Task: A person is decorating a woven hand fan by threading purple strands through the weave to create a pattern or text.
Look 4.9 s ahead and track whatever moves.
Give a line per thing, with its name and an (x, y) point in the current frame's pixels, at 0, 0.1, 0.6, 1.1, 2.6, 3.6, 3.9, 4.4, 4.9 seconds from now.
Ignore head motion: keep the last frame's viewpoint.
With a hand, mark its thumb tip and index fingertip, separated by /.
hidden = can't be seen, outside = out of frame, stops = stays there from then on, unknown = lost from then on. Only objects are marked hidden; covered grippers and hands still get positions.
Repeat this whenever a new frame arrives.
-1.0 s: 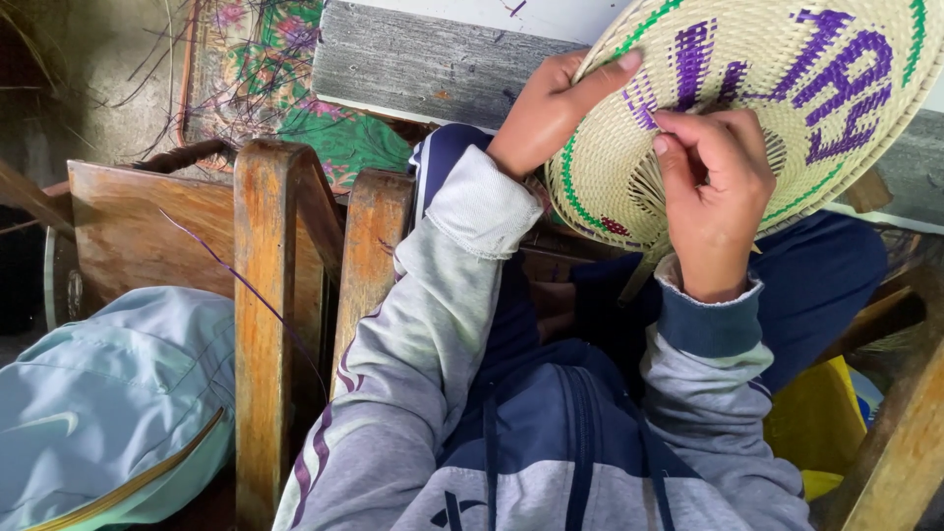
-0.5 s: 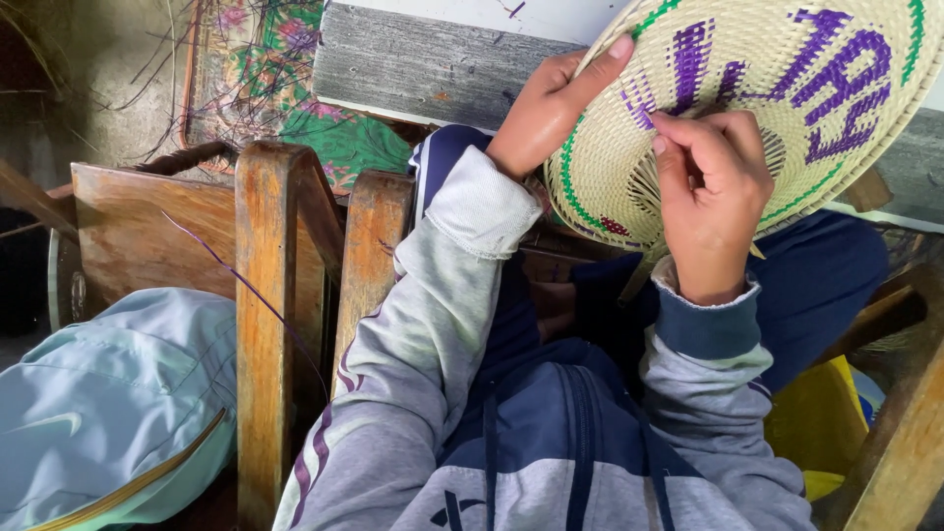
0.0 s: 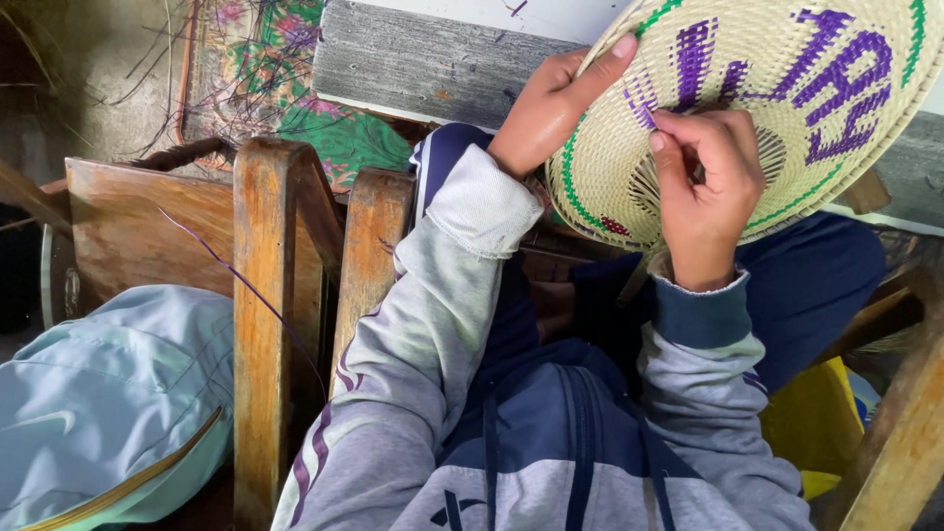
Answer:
left hand: (631, 47)/(592, 103) (630, 47)/(592, 104) (632, 49)/(603, 107) (634, 48)/(598, 104) (639, 59)/(602, 112) (639, 61)/(583, 104) (643, 68)/(573, 97) stops
right hand: (660, 128)/(658, 117) (660, 127)/(658, 117) (661, 129)/(657, 117) (661, 125)/(657, 103) (661, 134)/(659, 127) (614, 201)/(599, 159) (666, 144)/(665, 131) (664, 135)/(660, 122) (663, 133)/(659, 123)

